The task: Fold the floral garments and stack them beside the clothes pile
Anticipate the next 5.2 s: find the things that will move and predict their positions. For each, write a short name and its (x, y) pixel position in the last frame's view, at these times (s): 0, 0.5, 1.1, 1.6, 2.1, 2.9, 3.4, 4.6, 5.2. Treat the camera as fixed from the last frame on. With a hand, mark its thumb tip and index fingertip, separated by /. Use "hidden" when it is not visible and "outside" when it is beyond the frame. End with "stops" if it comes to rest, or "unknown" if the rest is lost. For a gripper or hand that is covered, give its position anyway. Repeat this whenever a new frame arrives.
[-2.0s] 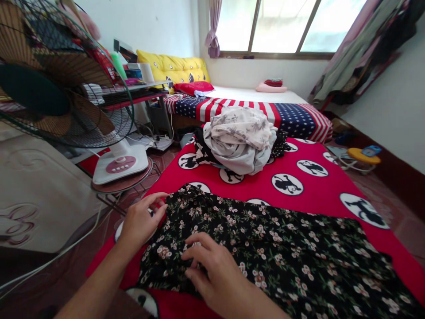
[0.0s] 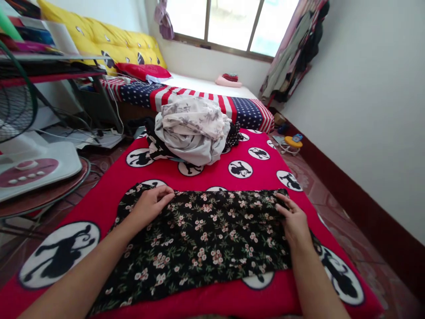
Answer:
black floral garment: (209, 239) (207, 240) (224, 233) (225, 230) (230, 232) (207, 230) (209, 225) (187, 214) (175, 205)
left hand: (174, 194)/(173, 197) (159, 192)/(160, 190) (150, 201)/(158, 198) (127, 207)/(134, 209) (167, 225)/(181, 212) (169, 197)/(163, 187) (176, 183)/(170, 181) (167, 187)/(177, 176) (136, 189)/(139, 180)
right hand: (276, 203)/(279, 193) (266, 202)/(267, 194) (191, 240)/(182, 231) (195, 232)/(194, 236) (198, 220)/(191, 220) (283, 203)/(297, 199) (284, 199)/(284, 198) (212, 190)/(214, 176) (142, 207)/(153, 183)

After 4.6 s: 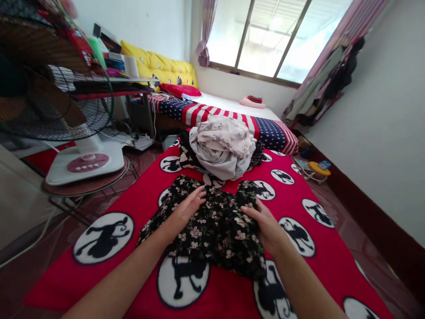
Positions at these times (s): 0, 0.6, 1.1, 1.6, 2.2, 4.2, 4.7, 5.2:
black floral garment: (212, 226) (203, 214) (199, 229) (200, 222) (192, 220) (289, 177) stops
left hand: (199, 196)/(204, 187) (172, 193)/(171, 184) (211, 220)/(217, 202) (192, 206)/(191, 187) (168, 200)/(162, 189) (222, 211)/(224, 213) (222, 212)/(224, 213) (255, 192)/(260, 184)
right hand: (241, 207)/(241, 193) (178, 210)/(185, 190) (221, 207)/(216, 201) (221, 207)/(225, 193) (227, 215)/(220, 208) (293, 188)/(296, 190) (276, 204)/(276, 201) (269, 205)/(267, 200)

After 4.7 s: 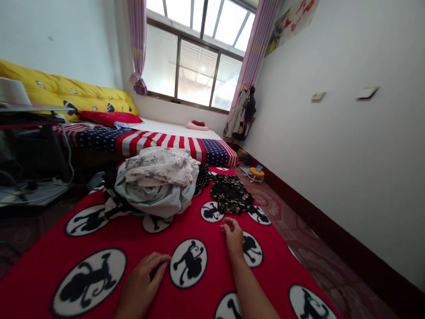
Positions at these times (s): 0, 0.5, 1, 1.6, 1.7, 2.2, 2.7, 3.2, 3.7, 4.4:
left hand: (168, 263)/(172, 262) (205, 218)/(208, 207) (208, 216)/(212, 209) (209, 216)/(215, 214) stops
right hand: (225, 224)/(224, 221) (219, 227)/(217, 222) (211, 192)/(209, 189) (230, 200)/(229, 197) (230, 198)/(228, 194) (250, 194)/(252, 191) (250, 197)/(248, 194) (226, 183)/(222, 183) (217, 181)/(216, 178) (219, 180)/(222, 177)

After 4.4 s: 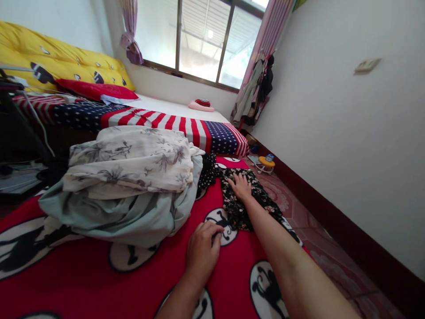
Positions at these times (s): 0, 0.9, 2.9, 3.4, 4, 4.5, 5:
white floral garment: (131, 160) (131, 160) (159, 161) outside outside outside outside
left hand: (217, 234)/(225, 233) (217, 233)/(225, 232) (139, 178)/(126, 151) outside outside outside outside
right hand: (228, 176)/(232, 171) (225, 215)/(224, 203) (225, 258)/(232, 236) (234, 258)/(240, 237) (279, 304)/(271, 270) outside/(230, 270) outside/(351, 311)

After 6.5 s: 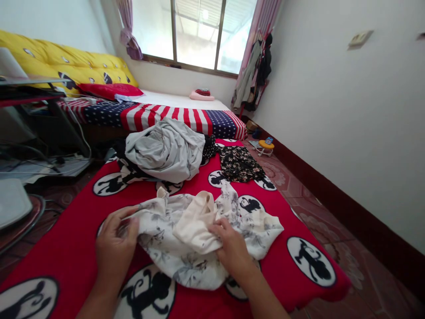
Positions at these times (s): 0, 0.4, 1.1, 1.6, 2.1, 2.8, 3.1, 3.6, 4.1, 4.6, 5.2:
white floral garment: (201, 232) (221, 229) (220, 243) (203, 245) (188, 211) (185, 218) (182, 239) (178, 243) (184, 233) (187, 218) (191, 224)
light gray garment: (165, 150) (165, 150) (165, 150) (165, 150) (165, 150) (165, 150) (165, 150) (165, 150) (165, 150) (179, 121) (176, 140)
left hand: (138, 217)/(137, 209) (148, 217)/(148, 209) (194, 262)/(213, 244) (173, 238)/(180, 228) (152, 193)/(152, 177) (155, 262)/(166, 253) (164, 309)/(171, 293) (148, 206)/(153, 198) (169, 181)/(186, 165) (178, 110)/(174, 107) (191, 171)/(191, 165)
right hand: (215, 243)/(207, 226) (293, 233)/(293, 229) (250, 253)/(253, 234) (240, 238)/(238, 225) (257, 221)/(262, 216) (223, 245)/(214, 246) (220, 263)/(222, 272) (235, 200)/(243, 186) (215, 197)/(215, 189) (217, 199)/(215, 192) (219, 195)/(218, 189)

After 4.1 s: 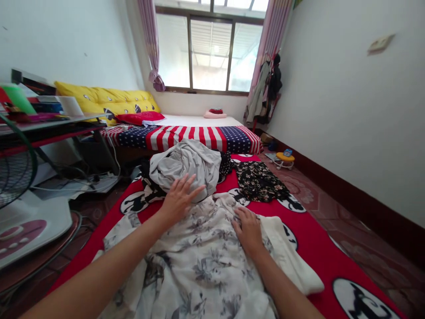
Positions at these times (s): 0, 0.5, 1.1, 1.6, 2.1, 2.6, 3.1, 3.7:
white floral garment: (203, 261) (206, 244) (210, 251) (203, 268) (200, 261) (194, 267) (200, 267) (203, 281)
light gray garment: (186, 165) (198, 143) (194, 161) stops
left hand: (188, 202)/(205, 186) (196, 133)/(193, 131) (209, 191)/(209, 184) (183, 230)/(180, 224) (187, 182)/(185, 169) (192, 226)/(190, 213) (187, 223)/(183, 215) (198, 213)/(200, 205)
right hand: (235, 220)/(234, 211) (237, 222)/(234, 214) (239, 218)/(238, 210) (225, 212)/(226, 197) (252, 182)/(253, 171) (253, 225)/(257, 222) (307, 238)/(301, 231) (238, 239)/(232, 227)

